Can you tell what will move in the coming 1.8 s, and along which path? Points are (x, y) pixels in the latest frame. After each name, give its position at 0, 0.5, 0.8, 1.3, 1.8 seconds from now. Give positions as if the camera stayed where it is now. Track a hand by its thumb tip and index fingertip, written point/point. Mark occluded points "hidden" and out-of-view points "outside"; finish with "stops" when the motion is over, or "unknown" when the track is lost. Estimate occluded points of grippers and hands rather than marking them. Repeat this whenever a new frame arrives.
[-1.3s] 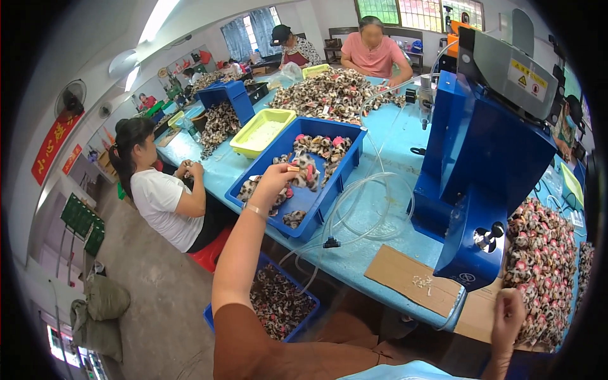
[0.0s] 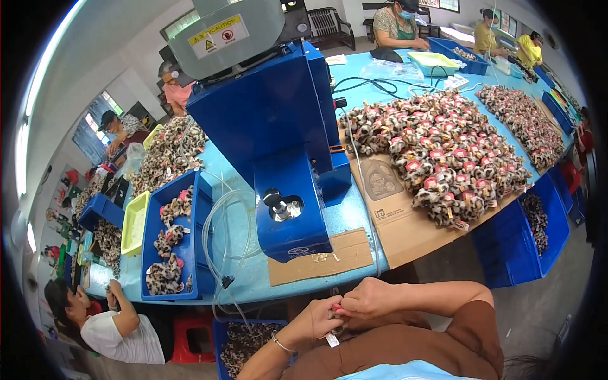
leopard-print plush toy with pink tag: (338, 320) (339, 309) (324, 281) (329, 272) (324, 269)
left hand: (345, 321)/(351, 301) (338, 304)/(344, 295) (322, 275)/(326, 270) (318, 259)/(321, 256) (313, 256)/(315, 252)
right hand: (343, 315)/(353, 307) (336, 298)/(348, 293) (330, 290)/(336, 272) (334, 274)/(330, 259) (332, 271)/(332, 260)

